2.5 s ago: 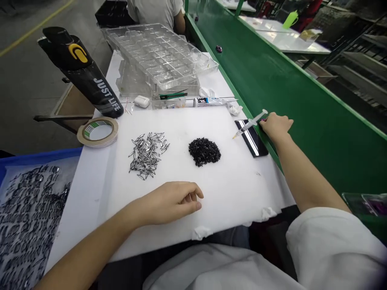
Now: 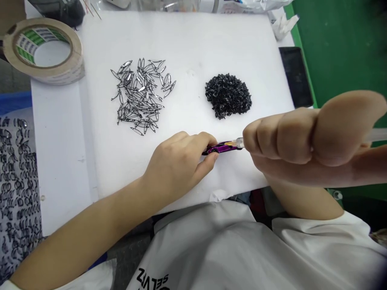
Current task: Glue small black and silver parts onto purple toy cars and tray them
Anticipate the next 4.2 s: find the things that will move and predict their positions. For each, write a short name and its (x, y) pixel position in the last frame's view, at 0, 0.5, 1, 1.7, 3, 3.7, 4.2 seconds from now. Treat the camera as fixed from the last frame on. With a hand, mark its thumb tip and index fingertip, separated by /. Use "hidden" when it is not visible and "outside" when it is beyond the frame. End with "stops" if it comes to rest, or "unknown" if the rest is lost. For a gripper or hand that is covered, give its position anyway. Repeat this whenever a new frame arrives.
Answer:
glue syringe with yellow tip: hidden hidden (381, 76) (323, 159) hidden (322, 48) (322, 48)

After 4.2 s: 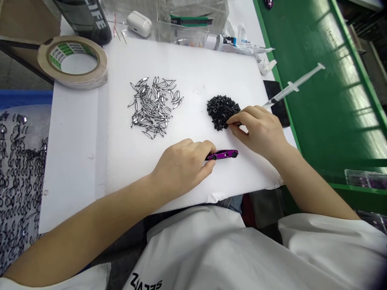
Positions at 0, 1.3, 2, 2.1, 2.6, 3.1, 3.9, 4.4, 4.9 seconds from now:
purple toy car: (220, 155) (220, 154) (220, 155) (220, 155) (220, 154) (219, 155) (221, 155) (220, 165) (219, 162)
small black part: hidden (240, 110) (232, 139) (232, 140) (232, 140) (219, 156) hidden hidden hidden
left hand: (209, 159)/(211, 153) (210, 159)/(211, 153) (210, 159)/(212, 153) (210, 159)/(212, 153) (210, 160)/(212, 153) (211, 159)/(212, 153) (211, 161)/(211, 154) (210, 189)/(223, 171) (183, 211)/(186, 205)
right hand: (233, 122)/(228, 123) (242, 113)/(239, 112) (240, 140)/(233, 138) (243, 138)/(237, 135) (238, 139)/(236, 143) (224, 158)/(222, 160) (239, 142)/(235, 143) (185, 93)/(180, 95) (179, 94)/(180, 93)

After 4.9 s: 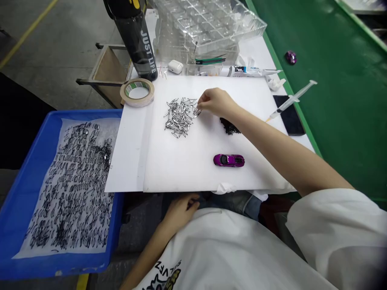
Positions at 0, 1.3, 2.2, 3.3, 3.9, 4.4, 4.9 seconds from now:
white wiping cloth: (226, 188) (220, 204) (225, 198) (226, 182) stops
small silver window part: (197, 110) (228, 211) (233, 205) (234, 152) stops
left hand: (197, 202)/(200, 199) (224, 210)/(224, 209) (232, 208)/(227, 206) (223, 161)/(220, 150) (221, 154)/(224, 155) (220, 155)/(223, 155) (220, 154)/(221, 156)
right hand: (199, 107)/(200, 106) (236, 212)/(230, 213) (238, 205)/(235, 205) (241, 150)/(238, 150) (246, 149)/(240, 149) (249, 148)/(243, 151) (249, 148)/(243, 150)

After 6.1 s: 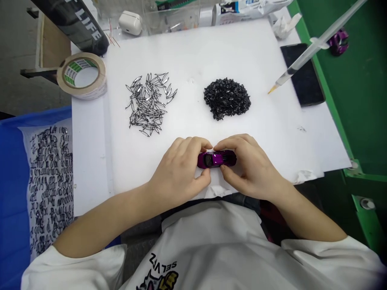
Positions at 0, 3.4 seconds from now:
purple toy car: (339, 42) (213, 160)
right hand: (224, 165)/(216, 153) (329, 60)/outside

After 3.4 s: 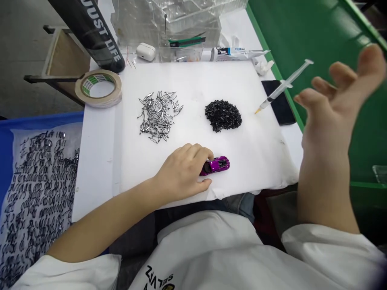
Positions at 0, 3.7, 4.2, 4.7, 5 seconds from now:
purple toy car: (213, 165) (216, 157) stops
left hand: (207, 176)/(209, 161) (205, 161)/(205, 155) stops

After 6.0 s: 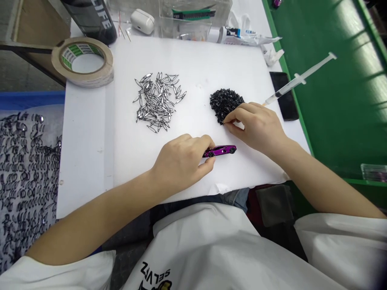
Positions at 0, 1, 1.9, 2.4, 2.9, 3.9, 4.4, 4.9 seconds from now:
white wiping cloth: (222, 188) (222, 188) (222, 188) (222, 188) (222, 188) (222, 188) (221, 199) (220, 211)
small black part: (223, 123) (230, 141) (213, 152) (212, 152) hidden hidden hidden hidden
small silver window part: hidden hidden hidden hidden hidden (254, 144) (228, 218) (224, 212)
left hand: (208, 155)/(210, 149) (210, 155)/(210, 148) (209, 154)/(209, 149) (208, 154)/(208, 150) (207, 164)/(211, 154) (198, 196)/(193, 180) unknown
right hand: (229, 122)/(226, 123) (230, 137)/(230, 140) (218, 155)/(219, 153) (222, 153)/(219, 152) (212, 107)/(205, 107) (266, 151)/(257, 154) (231, 216)/(233, 219) (231, 212)/(228, 211)

